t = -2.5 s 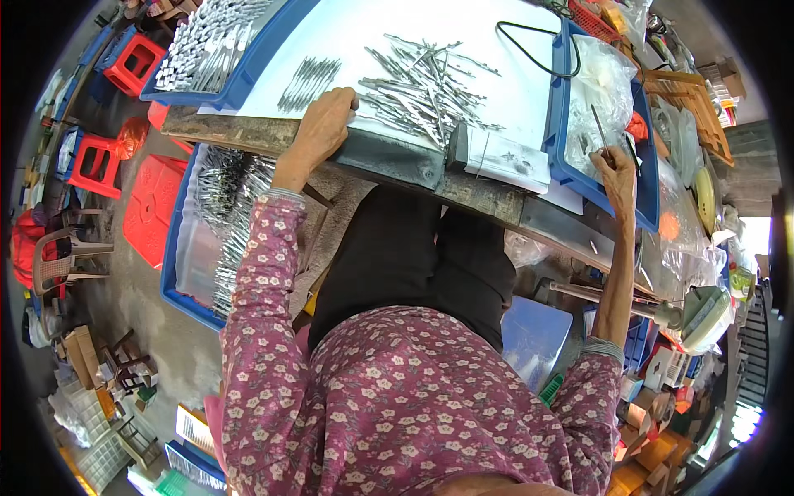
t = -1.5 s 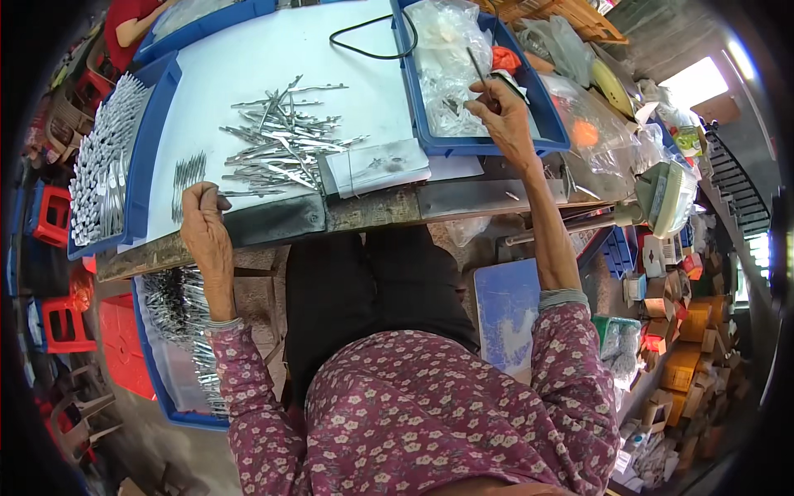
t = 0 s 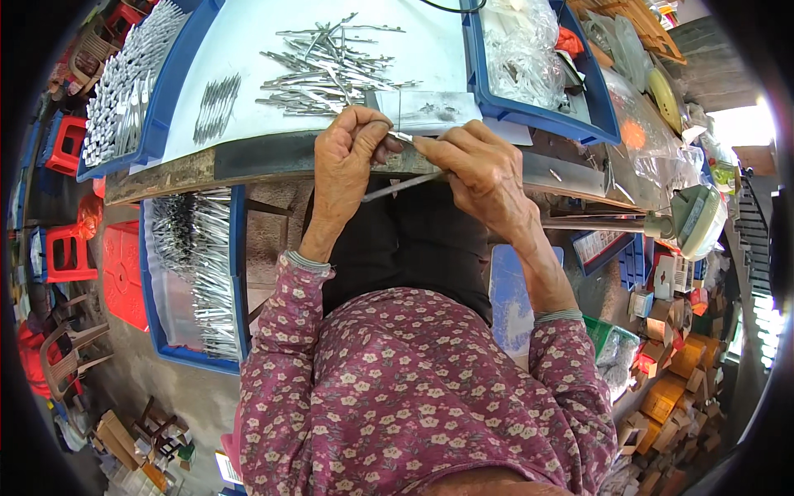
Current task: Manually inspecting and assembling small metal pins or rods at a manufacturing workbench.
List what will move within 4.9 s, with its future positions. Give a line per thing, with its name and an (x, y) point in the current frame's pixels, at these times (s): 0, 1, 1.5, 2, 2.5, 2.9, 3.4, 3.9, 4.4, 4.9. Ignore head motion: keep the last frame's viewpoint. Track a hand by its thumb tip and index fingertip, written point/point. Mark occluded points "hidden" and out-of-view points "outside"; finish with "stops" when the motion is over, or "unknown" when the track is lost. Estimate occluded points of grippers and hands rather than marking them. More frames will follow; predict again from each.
dark-handled metal file: (428, 179) (460, 72) (454, 85) (482, 88) (574, 110) (518, 68) (505, 58) (524, 61) (537, 75) (514, 63)
slim silver metal tweezers: (397, 135) (411, 119) (414, 121) (417, 119) (434, 117) (430, 114) (290, 117) (243, 97) hidden hidden
left hand: (384, 122)/(389, 125) (400, 119)/(400, 115) (402, 116)/(402, 113) (398, 116)/(397, 114) (410, 119)/(414, 112) (406, 120)/(408, 114) (277, 130)/(274, 127) (235, 113)/(235, 114) (263, 106)/(265, 99) (263, 115)/(258, 109)
right hand: (449, 164)/(428, 147) (429, 91)/(428, 78) (424, 100)/(438, 94) (445, 100)/(464, 97) (539, 105)/(544, 110) (525, 80)/(520, 73) (512, 76)/(515, 75) (531, 79)/(531, 73) (548, 100)/(544, 95) (519, 86)/(514, 84)

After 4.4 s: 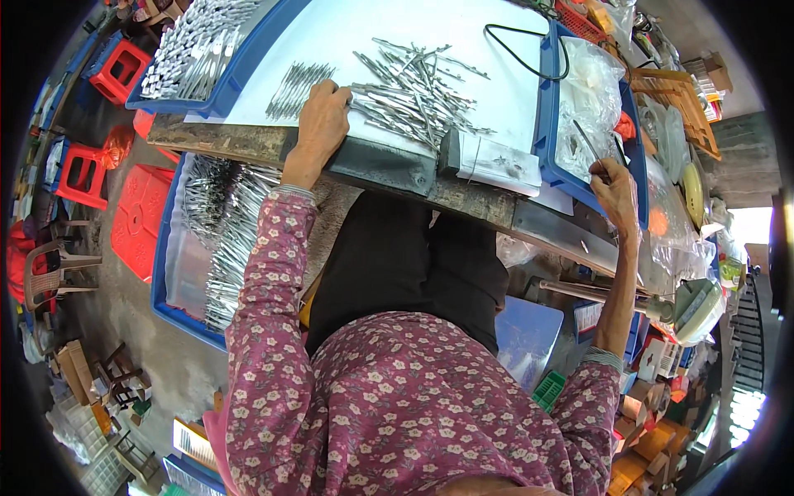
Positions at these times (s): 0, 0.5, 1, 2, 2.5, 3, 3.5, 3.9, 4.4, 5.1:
dark-handled metal file: (594, 154) (577, 137) (604, 123) (483, 208) (482, 219) (490, 189) (549, 145) (535, 149) (557, 148) (608, 181)
slim silver metal tweezers: hidden (356, 114) (372, 113) (469, 178) (471, 182) (473, 173) (488, 166) (486, 167) (487, 167) (500, 169)
left hand: (344, 104)/(347, 99) (343, 114)/(341, 106) (360, 103)/(361, 97) (452, 170)/(458, 165) (456, 173)/(458, 167) (461, 171)/(463, 167) (472, 163)/(471, 158) (473, 166)/(472, 162) (472, 165)/(472, 161) (478, 163)/(478, 157)
right hand: (597, 179)/(595, 173) (576, 159)/(572, 156) (589, 143)/(586, 138) (494, 202)/(489, 183) (497, 209)/(491, 193) (506, 193)/(494, 180) (517, 150)/(517, 138) (508, 160)/(519, 151) (521, 153)/(534, 152) (577, 173)/(580, 175)

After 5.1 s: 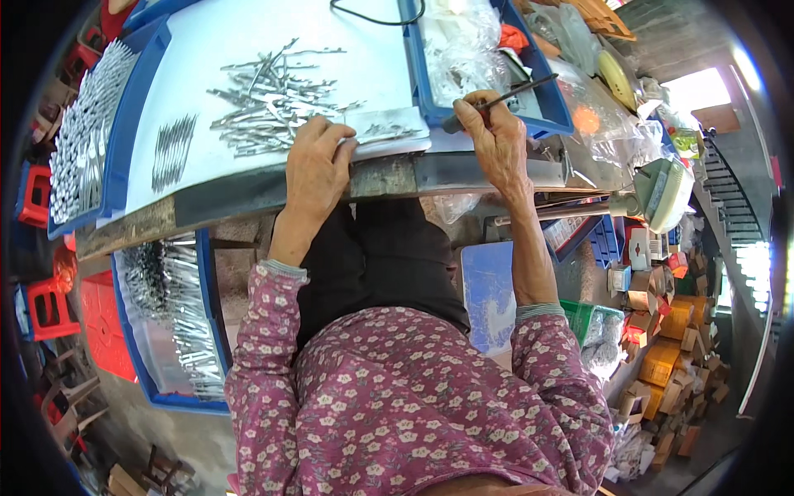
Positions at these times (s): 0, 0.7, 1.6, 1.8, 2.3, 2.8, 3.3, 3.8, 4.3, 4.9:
dark-handled metal file: (499, 100) (443, 81) (447, 82) (451, 83) (461, 73) (469, 71) (464, 84) (415, 96) (398, 133) (392, 168)
slim silver metal tweezers: (373, 140) (338, 138) (197, 141) (194, 138) (194, 141) stops
slim silver metal tweezers: hidden hidden hidden hidden hidden hidden (297, 142) (358, 171) (358, 168) (358, 159)
small clear plastic tip cap: hidden hidden hidden hidden hidden hidden (429, 88) (370, 127) (368, 162) (367, 161)
left hand: (351, 144)/(348, 139) (324, 147)/(319, 141) (192, 155)/(190, 155) (190, 153)/(189, 147) (219, 130)/(219, 127) (212, 125)/(214, 118) (254, 149)/(256, 142) (321, 164)/(325, 160) (340, 161)/(343, 159) (343, 156)/(346, 151)
right hand: (459, 107)/(466, 107) (462, 97)/(454, 88) (462, 100)/(462, 90) (464, 100)/(465, 90) (467, 86)/(468, 78) (471, 82)/(472, 66) (434, 106)/(427, 78) (382, 116)/(378, 112) (384, 165)/(390, 161) (399, 172)/(395, 165)

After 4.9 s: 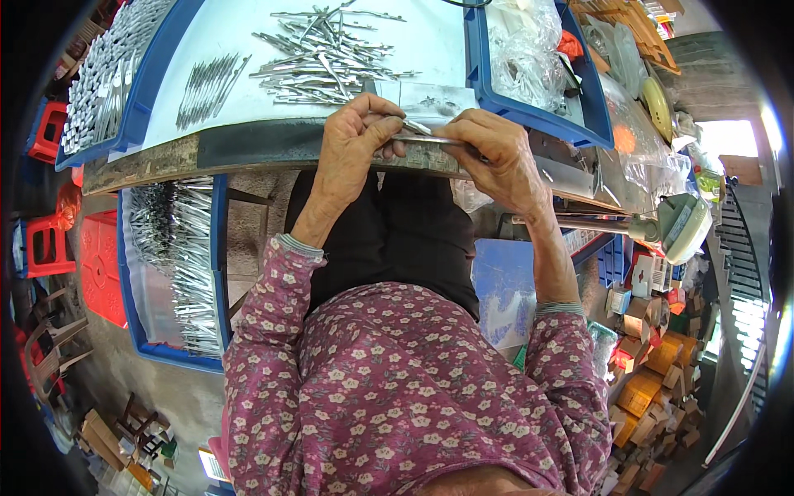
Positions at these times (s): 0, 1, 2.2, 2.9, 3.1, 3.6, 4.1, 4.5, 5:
dark-handled metal file: (447, 141) (471, 76) (585, 91) (504, 67) (502, 67) (526, 68) (544, 64) (551, 65) (532, 74)
slim silver metal tweezers: (413, 125) (415, 111) (437, 111) (366, 90) (260, 99) (234, 80) hidden hidden hidden
left hand: (398, 119)/(400, 115) (400, 113)/(399, 108) (414, 112)/(417, 105) (335, 108)/(331, 103) (252, 105)/(249, 106) (227, 100)/(222, 101) (241, 82)/(241, 74) (288, 65)/(287, 57) (288, 65)/(286, 63)
right hand: (452, 147)/(450, 139) (437, 92)/(450, 82) (551, 82)/(558, 86) (514, 88)/(520, 86) (515, 85)/(519, 79) (529, 84)/(534, 83) (536, 79)/(541, 73) (533, 80)/(536, 74) (501, 94)/(502, 77)

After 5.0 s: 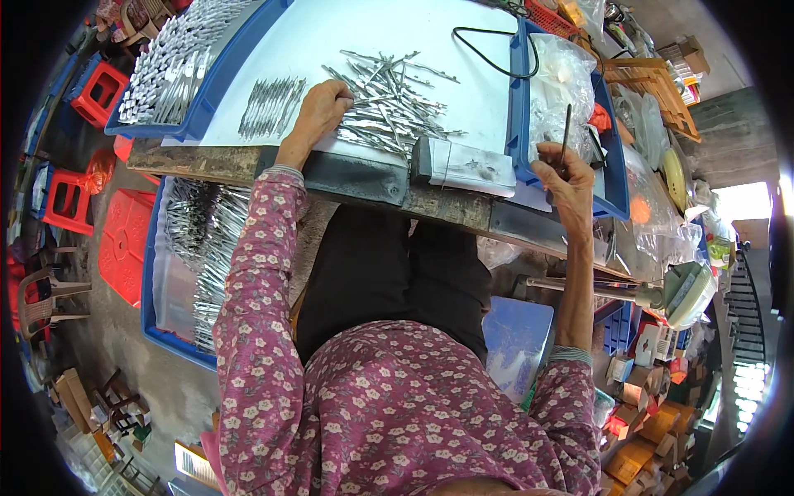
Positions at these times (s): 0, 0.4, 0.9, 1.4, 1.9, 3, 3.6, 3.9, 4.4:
dark-handled metal file: (563, 149) (526, 151) (481, 187) (474, 235) (483, 220) (540, 147) (537, 167) (565, 178) (562, 135)
slim silver metal tweezers: (361, 99) (365, 86) (446, 177) (455, 193) (464, 186) (470, 172) (469, 172) (474, 172) (481, 172)
left hand: (350, 103)/(348, 101) (341, 92)/(340, 91) (429, 173)/(435, 159) (444, 190)/(466, 171) (458, 188)/(475, 169) (449, 167)/(452, 163) (450, 167)/(451, 166) (452, 167)/(454, 163) (462, 172)/(467, 167)
right hand: (534, 164)/(537, 149) (494, 168)/(497, 150) (484, 195)/(483, 179) (483, 219)/(477, 205) (500, 211)/(486, 196) (502, 145)/(514, 136) (525, 161)/(535, 157) (538, 170)/(538, 172) (568, 158)/(564, 147)

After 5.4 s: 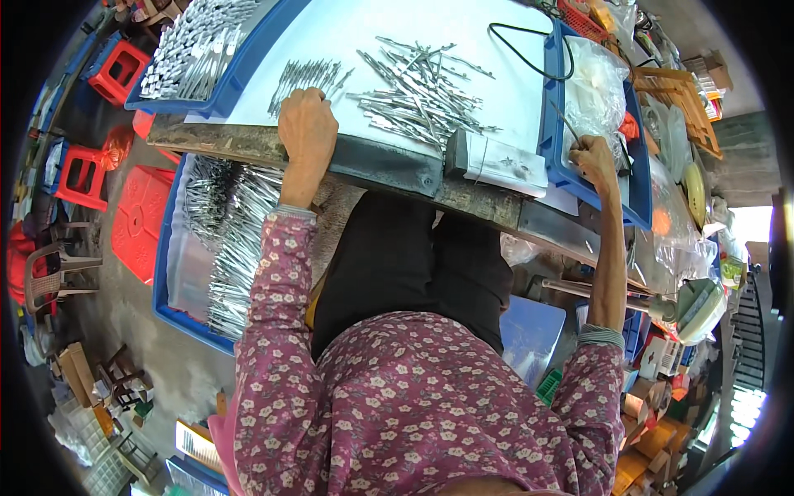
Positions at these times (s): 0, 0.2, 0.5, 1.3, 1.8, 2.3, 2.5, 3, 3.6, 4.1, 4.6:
dark-handled metal file: (577, 139) (573, 136) (571, 134) (565, 144) (573, 149) (610, 147) (612, 151) (566, 150) (553, 152) (528, 166) (500, 229)
slim silver metal tweezers: hidden hidden hidden (376, 102) (415, 97) (462, 137) (478, 156) (514, 200) (511, 202) (494, 186) (495, 183)
small clear plastic tip cap: hidden hidden hidden hidden hidden (587, 155) (584, 155) (527, 173) (521, 170) (517, 172) (501, 192)
left hand: (323, 102)/(320, 100) (307, 95)/(304, 94) (315, 95)/(318, 88) (347, 99)/(348, 92) (383, 87)/(387, 77) (423, 110)/(421, 107) (443, 129)/(446, 123) (504, 179)/(504, 180) (498, 181)/(497, 182) (484, 159)/(480, 167) (485, 157)/(487, 169)
right hand: (573, 152)/(575, 154) (572, 152)/(576, 154) (573, 156)/(578, 155) (578, 172)/(571, 159) (582, 173)/(581, 166) (595, 167)/(592, 161) (592, 169)/(589, 161) (543, 178)/(540, 170) (532, 155)/(524, 149) (518, 187)/(525, 159) (515, 212)/(512, 193)

